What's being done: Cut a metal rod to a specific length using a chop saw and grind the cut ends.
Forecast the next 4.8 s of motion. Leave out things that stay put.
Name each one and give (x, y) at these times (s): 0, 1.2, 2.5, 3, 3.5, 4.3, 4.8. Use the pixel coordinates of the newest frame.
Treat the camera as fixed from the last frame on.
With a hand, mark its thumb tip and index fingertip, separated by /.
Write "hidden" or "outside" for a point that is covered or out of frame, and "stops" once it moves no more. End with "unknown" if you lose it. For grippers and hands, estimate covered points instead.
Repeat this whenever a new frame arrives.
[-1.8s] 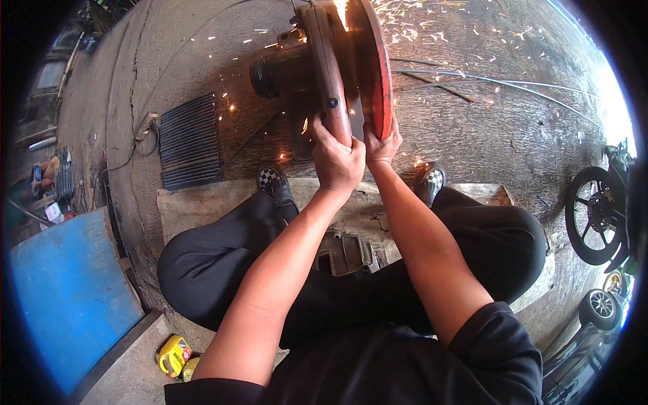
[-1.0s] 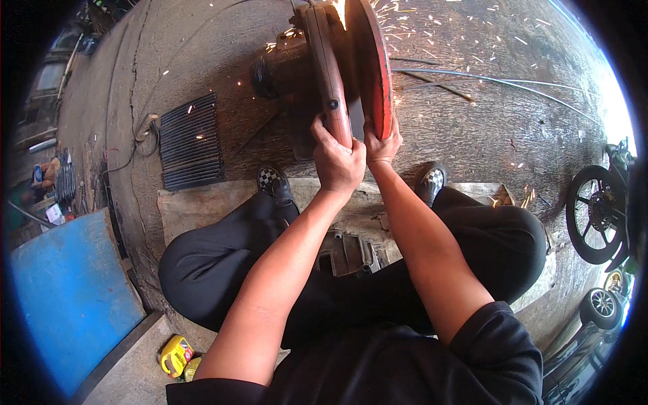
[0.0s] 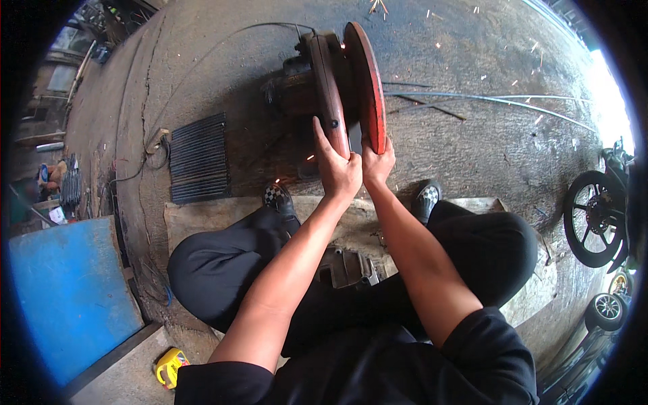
red chop saw: (338, 89) (331, 50) stops
short metal rod: hidden (295, 109) (300, 110) (298, 110) (295, 109) (286, 116) (213, 126)
left hand: (351, 149)/(314, 119) (288, 127)/(289, 133) (287, 110)/(291, 118) (284, 111)/(287, 112) (284, 109)/(283, 114) (269, 117)/(271, 122) (196, 128)/(200, 136)
right hand: (365, 135)/(378, 129) (352, 183)/(357, 179) (364, 187)/(352, 188) (353, 190)/(355, 185) (338, 196)/(344, 190) (373, 178)/(367, 177) (260, 184)/(261, 175)

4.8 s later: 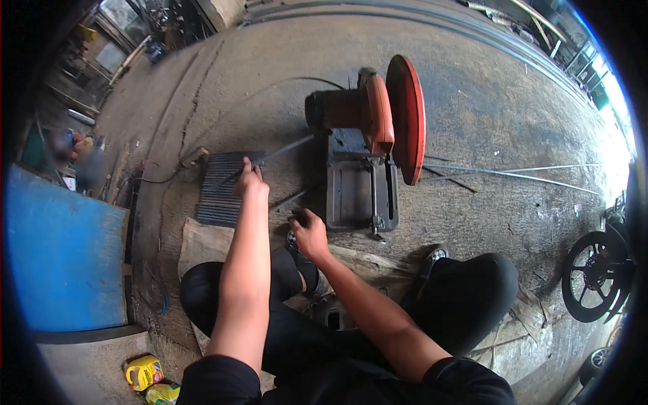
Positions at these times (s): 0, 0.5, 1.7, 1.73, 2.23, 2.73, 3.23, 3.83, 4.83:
red chop saw: (377, 119) (377, 119) (394, 120) (393, 118) (386, 112) stops
short metal rod: (263, 160) (251, 153) (438, 183) (435, 183) (427, 188) stops
left hand: (246, 157)/(247, 165) (219, 153)/(222, 148) (381, 102)/(374, 83) (378, 96)/(371, 80) (381, 80)/(363, 66) (385, 76)/(367, 66) (390, 74)/(373, 64) (388, 79)/(370, 69) (385, 73)/(364, 62)
right hand: (295, 222)/(297, 214) (288, 134)/(279, 130) (432, 170)/(426, 179) (428, 172)/(422, 181) (412, 177)/(402, 185) (404, 178)/(396, 185) (405, 181)/(403, 174) (411, 175)/(401, 184) (406, 180)/(404, 173)

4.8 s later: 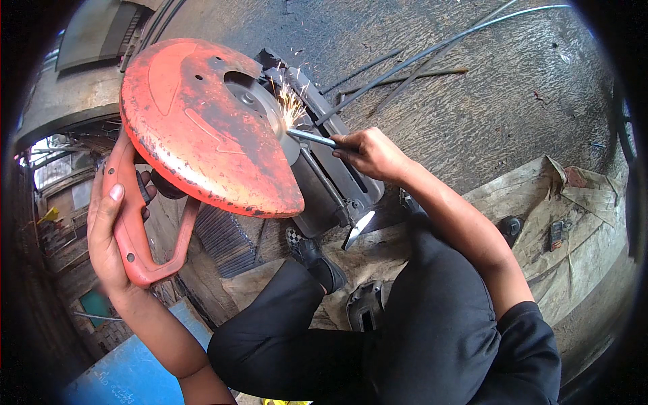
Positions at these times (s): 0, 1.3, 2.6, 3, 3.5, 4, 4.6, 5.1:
short metal rod: (364, 154) (364, 153) (364, 156) (374, 141) (374, 116) (371, 112) (357, 88) (358, 80)
right hand: (338, 154)/(332, 141) (334, 150)/(334, 145) (337, 154)/(334, 146) (341, 139)/(344, 133) (335, 124)/(344, 123) (338, 122)/(337, 115) (339, 103)/(324, 105) (336, 102)/(324, 103)

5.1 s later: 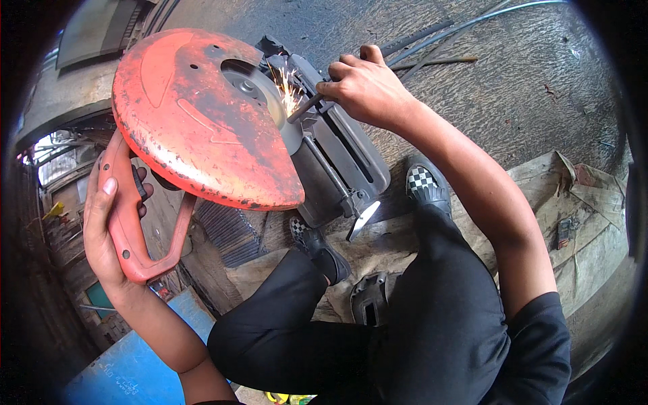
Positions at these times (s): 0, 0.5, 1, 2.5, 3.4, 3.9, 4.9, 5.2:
short metal rod: (362, 66) (373, 129) (366, 139) (365, 139) (389, 106) (419, 82) (373, 140) (369, 146)
right hand: (339, 89)/(327, 90) (350, 120)/(350, 129) (339, 136)/(339, 137) (343, 139)/(334, 130) (369, 96)/(355, 77) (412, 88)/(407, 78) (355, 133)/(353, 140) (351, 141)/(347, 151)

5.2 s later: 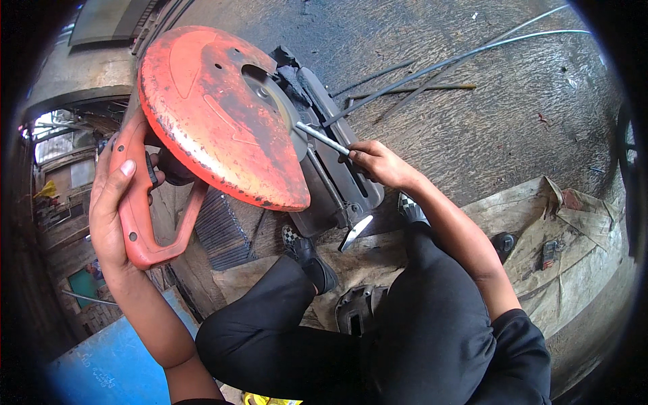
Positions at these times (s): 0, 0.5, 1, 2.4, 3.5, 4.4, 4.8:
right hand: (352, 156)/(346, 164) (350, 161)/(346, 159) (352, 160)/(346, 153) (361, 157)/(348, 139) (349, 154)/(349, 152) (351, 154)/(352, 150) (353, 152)/(348, 140)

